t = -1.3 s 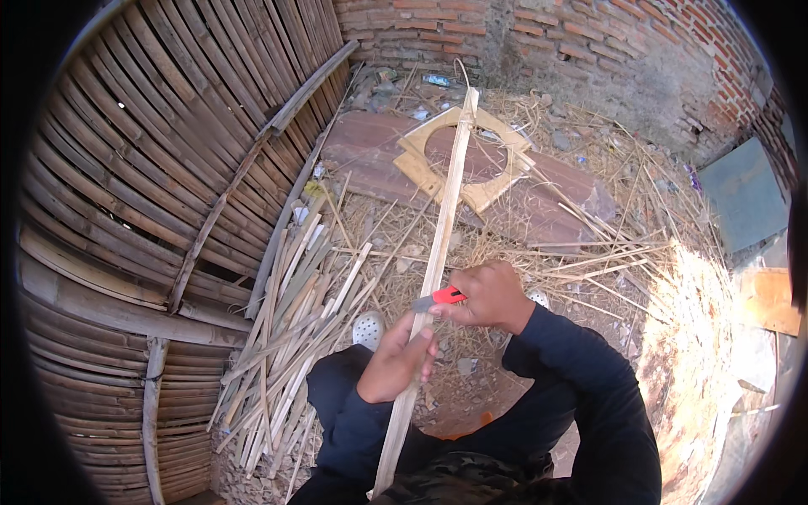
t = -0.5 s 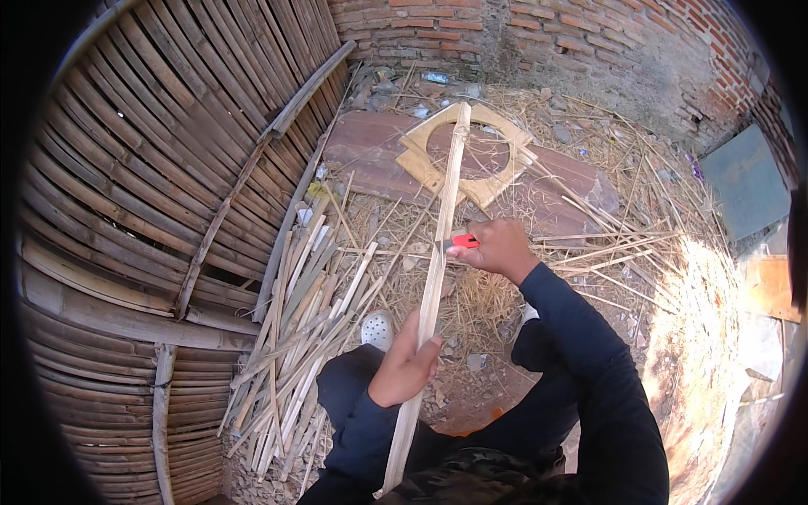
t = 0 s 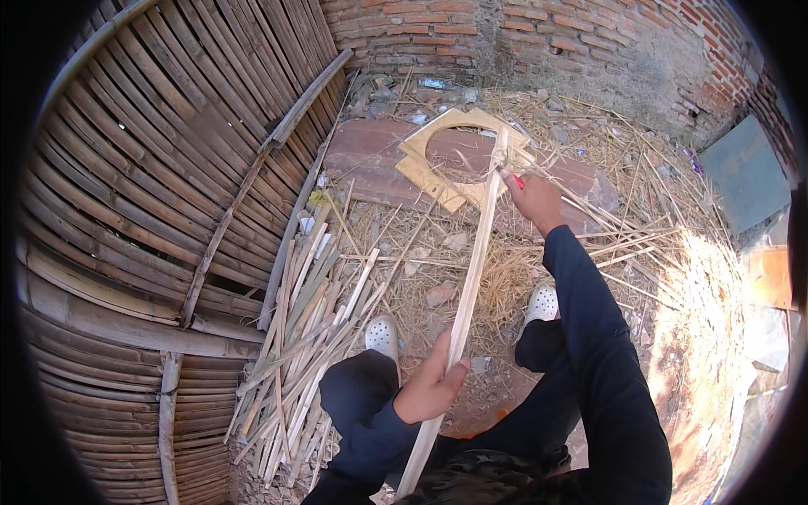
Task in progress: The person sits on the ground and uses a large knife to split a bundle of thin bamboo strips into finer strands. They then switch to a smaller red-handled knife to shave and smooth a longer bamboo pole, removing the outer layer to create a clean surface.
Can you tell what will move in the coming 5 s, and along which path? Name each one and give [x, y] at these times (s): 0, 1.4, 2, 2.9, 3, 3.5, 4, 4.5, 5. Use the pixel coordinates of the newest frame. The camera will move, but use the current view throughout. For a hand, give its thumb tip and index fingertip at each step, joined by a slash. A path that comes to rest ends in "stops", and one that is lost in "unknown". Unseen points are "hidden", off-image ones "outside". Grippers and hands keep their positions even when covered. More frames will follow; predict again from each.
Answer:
long bamboo strip: [468, 297] [442, 295] [489, 296] [440, 283] [444, 289] [436, 296] [455, 297] [462, 306] [463, 308]
red-handled knife: [516, 181] [472, 240] [540, 180] [458, 288] [473, 238] [462, 273] [490, 220] [551, 196] [500, 209]
left hand: [465, 358]/[462, 321] [446, 349]/[442, 309] [478, 368]/[478, 328] [442, 330]/[434, 302] [447, 340]/[441, 311] [436, 342]/[431, 312] [449, 365]/[446, 333] [449, 391]/[443, 358] [448, 409]/[439, 375]
right hand: [500, 181]/[522, 195] [458, 252]/[487, 245] [525, 178]/[546, 199] [450, 292]/[480, 276] [464, 250]/[493, 247] [450, 288]/[476, 276] [481, 221]/[503, 229] [532, 193]/[550, 213] [485, 222]/[508, 218]

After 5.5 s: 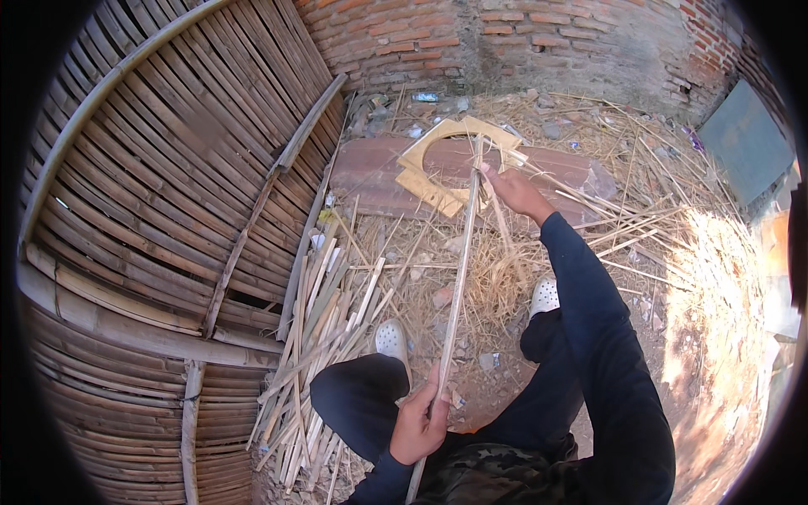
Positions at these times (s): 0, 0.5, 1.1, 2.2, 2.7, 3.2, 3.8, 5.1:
long bamboo strip: [456, 306] [421, 294] [416, 260] [444, 269] [433, 280] [431, 290] [425, 309] [431, 312]
red-handled knife: [492, 173] [456, 253] [455, 257] [473, 195] [457, 208] [458, 220] [482, 216] [462, 225]
left hand: [444, 398]/[439, 367] [422, 334]/[418, 303] [420, 309]/[412, 277] [435, 326]/[430, 297] [431, 337]/[426, 304] [429, 378]/[423, 347] [418, 379]/[419, 350] [423, 385]/[417, 356]
right hand: [485, 172]/[505, 195] [443, 259]/[477, 263] [440, 265]/[468, 260] [448, 217]/[474, 219] [439, 222]/[469, 221] [449, 224]/[475, 220] [479, 222]/[480, 231] [440, 249]/[470, 247]

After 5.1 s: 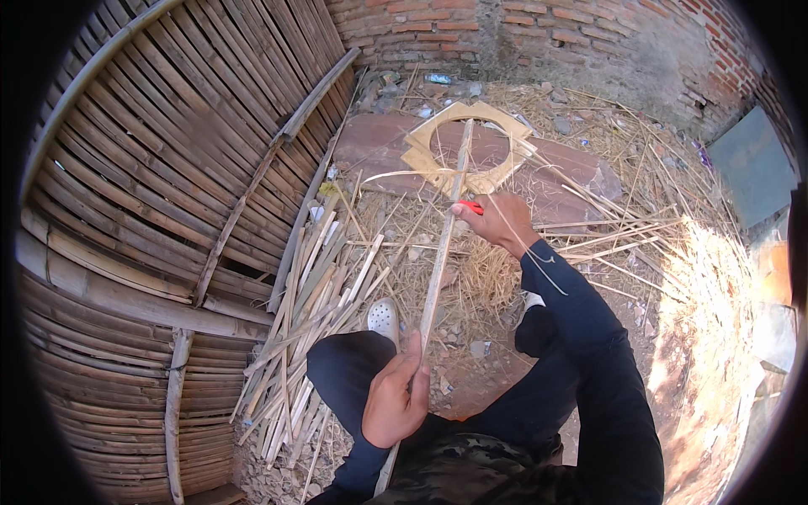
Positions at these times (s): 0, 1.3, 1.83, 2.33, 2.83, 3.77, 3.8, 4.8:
long bamboo strip: [433, 293] [462, 288] [427, 286] [429, 286] [418, 283] [425, 290] [425, 291] [416, 289]
red-handled knife: [470, 207] [510, 172] [453, 279] [462, 223] [447, 235] [445, 290] [445, 290] [444, 246]
left hand: [419, 368]/[415, 338] [435, 387]/[434, 352] [415, 359]/[416, 327] [423, 365]/[419, 331] [413, 361]/[407, 328] [417, 370]/[411, 333] [417, 371]/[410, 333] [409, 357]/[403, 327]
right hand: [446, 229]/[476, 230] [492, 165]/[511, 179] [443, 286]/[476, 277] [445, 242]/[476, 235] [437, 234]/[468, 234] [432, 306]/[461, 294] [432, 304]/[462, 291] [427, 267]/[456, 255]

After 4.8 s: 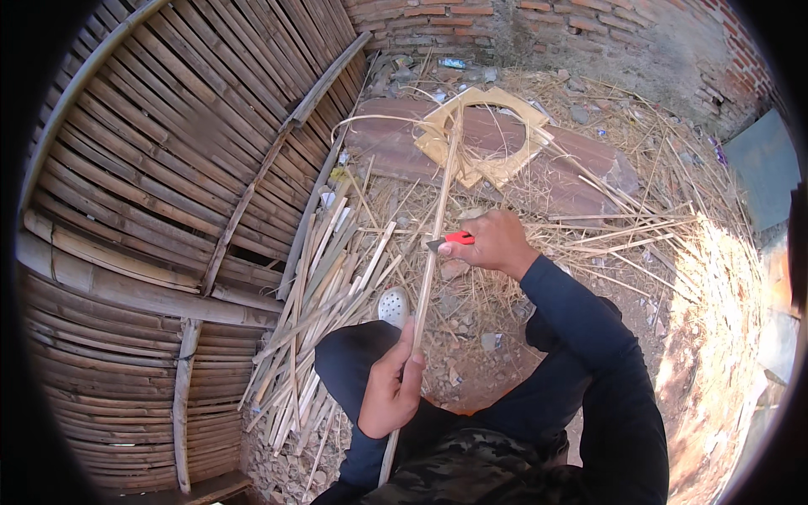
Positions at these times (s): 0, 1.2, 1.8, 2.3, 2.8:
long bamboo strip: [427, 284] [462, 295] [433, 284] [421, 282] [442, 290]
red-handled knife: [457, 239] [510, 163] [456, 278] [452, 240] [483, 178]
left hand: [419, 356]/[413, 324] [442, 383]/[439, 347] [423, 362]/[419, 324] [415, 365]/[410, 329] [423, 382]/[421, 350]
right hand: [438, 261]/[469, 248] [494, 163]/[521, 178] [440, 299]/[471, 281] [437, 255]/[468, 247] [462, 191]/[488, 190]

